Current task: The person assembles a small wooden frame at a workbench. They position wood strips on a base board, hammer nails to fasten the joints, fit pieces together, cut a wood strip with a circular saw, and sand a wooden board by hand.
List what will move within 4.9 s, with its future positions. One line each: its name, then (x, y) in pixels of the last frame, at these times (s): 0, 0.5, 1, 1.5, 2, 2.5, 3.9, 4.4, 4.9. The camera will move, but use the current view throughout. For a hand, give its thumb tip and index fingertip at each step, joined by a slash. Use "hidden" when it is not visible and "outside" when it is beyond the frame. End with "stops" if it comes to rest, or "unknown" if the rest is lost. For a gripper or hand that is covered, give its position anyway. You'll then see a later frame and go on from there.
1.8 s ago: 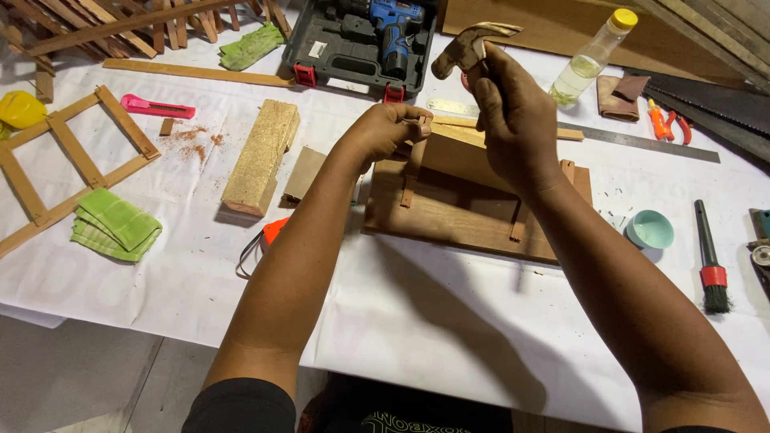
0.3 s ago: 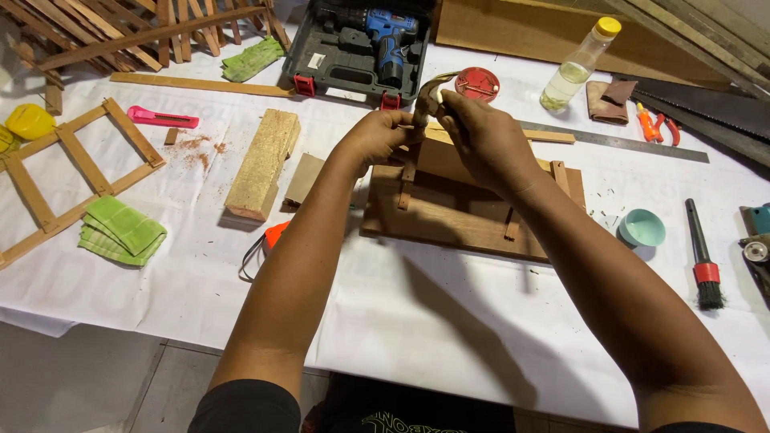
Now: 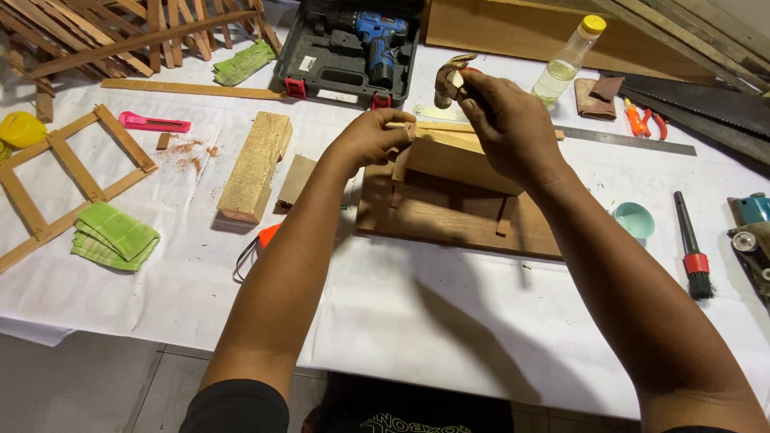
claw hammer with black grip: (460, 87) (503, 95) (586, 105) (630, 146) (604, 172) (610, 176) stops
light wooden panel with attached legs: (455, 160) (465, 154) (465, 154) (465, 154) (465, 154) (465, 154) (470, 146) (465, 161) (465, 158)
left hand: (414, 132)/(415, 124) (453, 121)/(432, 77) (617, 94)/(605, 80) (665, 135)/(643, 124) (636, 165)/(614, 156) (628, 113)/(600, 94) (411, 139)/(398, 122) (414, 114)/(404, 104) (415, 119)/(411, 101)
right hand: (466, 102)/(468, 72) (513, 113)/(513, 82) (624, 121)/(632, 81) (696, 148)/(697, 119) (653, 165)/(648, 148) (609, 139)/(594, 140) (543, 168)/(550, 132) (541, 139)/(529, 136) (533, 141)/(539, 128)

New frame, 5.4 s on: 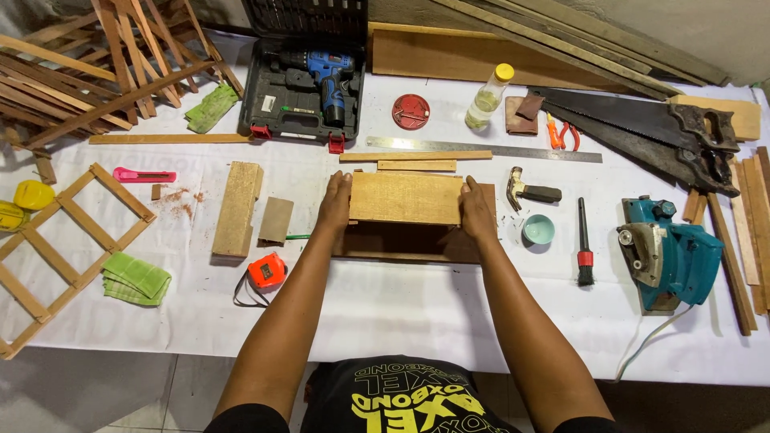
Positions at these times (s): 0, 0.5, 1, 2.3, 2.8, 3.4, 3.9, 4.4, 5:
left hand: (347, 177)/(340, 170) (351, 232)/(349, 215) (342, 242)/(347, 229) (350, 210)/(340, 190) (363, 208)/(354, 187) (356, 206)/(348, 188) (352, 203)/(350, 190) (357, 192)/(353, 174) (351, 181)/(356, 172)
right hand: (465, 187)/(471, 176) (439, 240)/(447, 236) (447, 245)/(452, 235) (447, 210)/(445, 201) (469, 200)/(470, 191) (456, 182)/(451, 180) (455, 182)/(450, 178) (451, 190)/(453, 175) (452, 192)/(454, 177)

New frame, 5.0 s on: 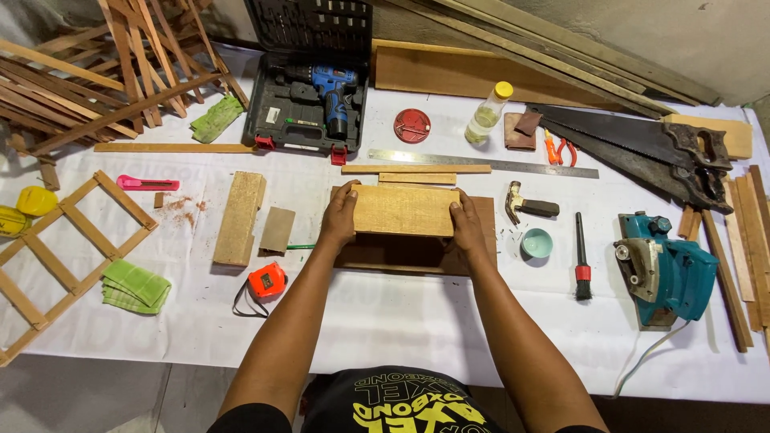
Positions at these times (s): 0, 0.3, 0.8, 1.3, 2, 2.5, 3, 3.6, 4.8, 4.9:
light wooden panel with attached legs: (404, 210) (401, 210) (354, 209) (254, 217) (109, 236) outside outside outside outside outside
left hand: (355, 192)/(360, 183) (349, 193)/(355, 184) (292, 198)/(299, 185) (184, 222)/(193, 205) (30, 260)/(39, 243) outside outside outside outside outside
right hand: (454, 203)/(455, 190) (454, 200)/(453, 188) (409, 192)/(412, 174) (302, 188)/(306, 168) (141, 192)/(153, 175) (24, 209)/(38, 191) (13, 217)/(30, 199) (7, 211)/(28, 197) (10, 218)/(16, 198) (14, 218)/(13, 198)

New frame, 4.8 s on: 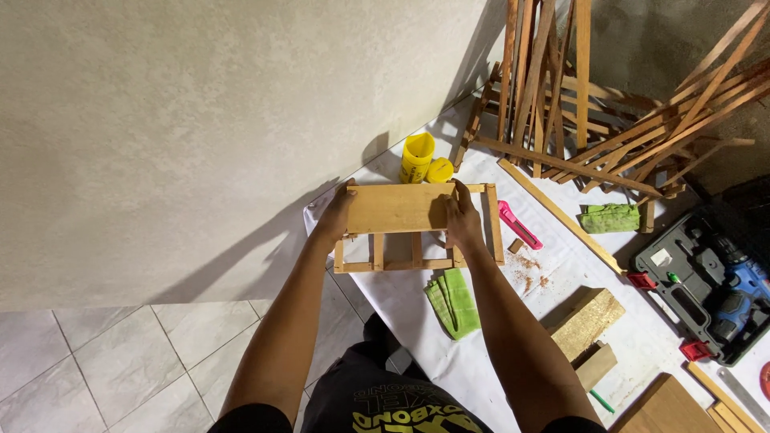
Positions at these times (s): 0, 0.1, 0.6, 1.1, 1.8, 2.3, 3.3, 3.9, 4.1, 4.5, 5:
light wooden panel with attached legs: (399, 208) (399, 209) (402, 211) (408, 211) (413, 201) (414, 209) (403, 201) (404, 196) stops
left hand: (352, 193)/(355, 181) (352, 192)/(359, 185) (353, 190)/(354, 193) (360, 194)/(360, 193) (365, 191)/(355, 180) (364, 199)/(364, 200) (353, 187)/(363, 200) (352, 186)/(357, 195) (351, 186)/(355, 193) (336, 190)/(349, 198) (373, 220)/(358, 215)
right hand: (448, 197)/(453, 181) (449, 199)/(454, 181) (450, 198)/(457, 181) (454, 201)/(460, 185) (465, 185)/(466, 169) (473, 192)/(461, 193) (456, 175)/(448, 194) (455, 181)/(450, 180) (457, 180)/(452, 179) (470, 172)/(461, 185) (443, 221)/(457, 197)

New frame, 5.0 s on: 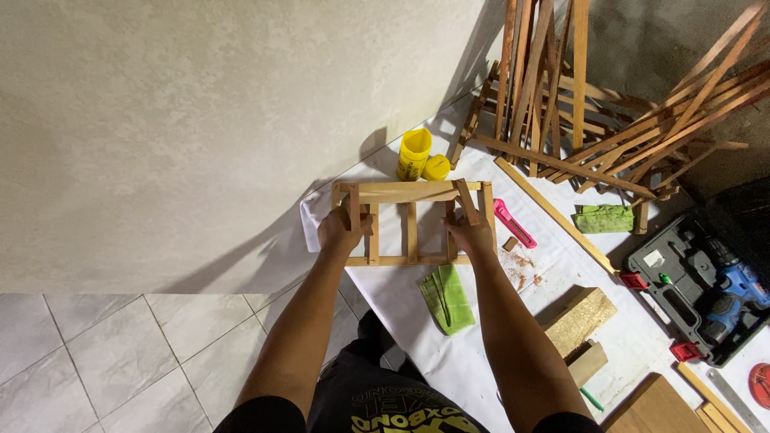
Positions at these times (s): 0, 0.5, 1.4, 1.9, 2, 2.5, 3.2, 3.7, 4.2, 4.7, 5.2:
light wooden panel with attached legs: (407, 192) (407, 195) (409, 195) (409, 196) (407, 195) (387, 178) stops
left hand: (373, 218)/(359, 213) (365, 221)/(355, 210) (367, 224)/(356, 209) (367, 228)/(352, 209) (364, 226)/(349, 205) (318, 212)/(310, 190) (428, 194)/(436, 172) (492, 236)/(505, 217) (635, 390)/(654, 379) outside outside
right hand: (442, 222)/(457, 198) (446, 221)/(460, 199) (443, 224)/(459, 202) (444, 225)/(460, 207) (446, 226)/(465, 209) (443, 223)/(472, 189) (446, 200)/(457, 179) (492, 244)/(516, 220) (628, 394)/(658, 379) outside outside

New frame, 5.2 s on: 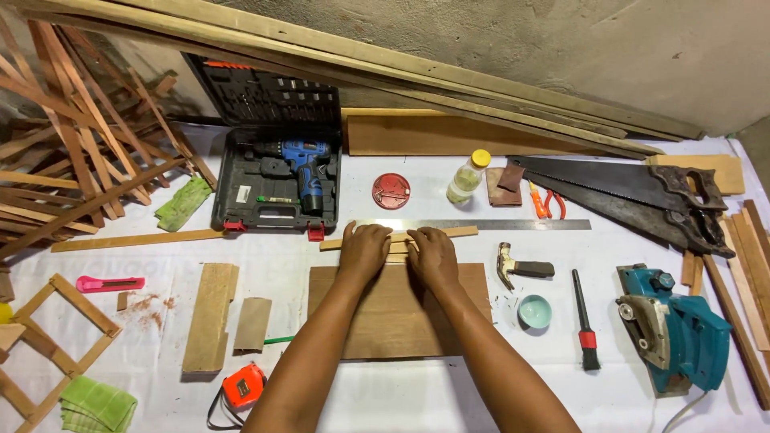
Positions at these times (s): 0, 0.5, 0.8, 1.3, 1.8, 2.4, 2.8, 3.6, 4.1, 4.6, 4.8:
long light wood strip: (398, 237) (405, 236) (403, 241) (400, 270) (389, 264) stops
left hand: (390, 241)/(390, 230) (401, 238)/(398, 230) (400, 245)/(397, 236) (394, 285)/(391, 274) (421, 298)/(422, 281) (583, 321)/(587, 303) (710, 343)/(720, 328) outside outside outside outside
right hand: (409, 245)/(410, 232) (419, 234)/(420, 227) (417, 245)/(418, 235) (413, 283)/(411, 274) (430, 297)/(434, 280) (590, 324)/(600, 310) (724, 348)/(739, 333) outside outside outside outside

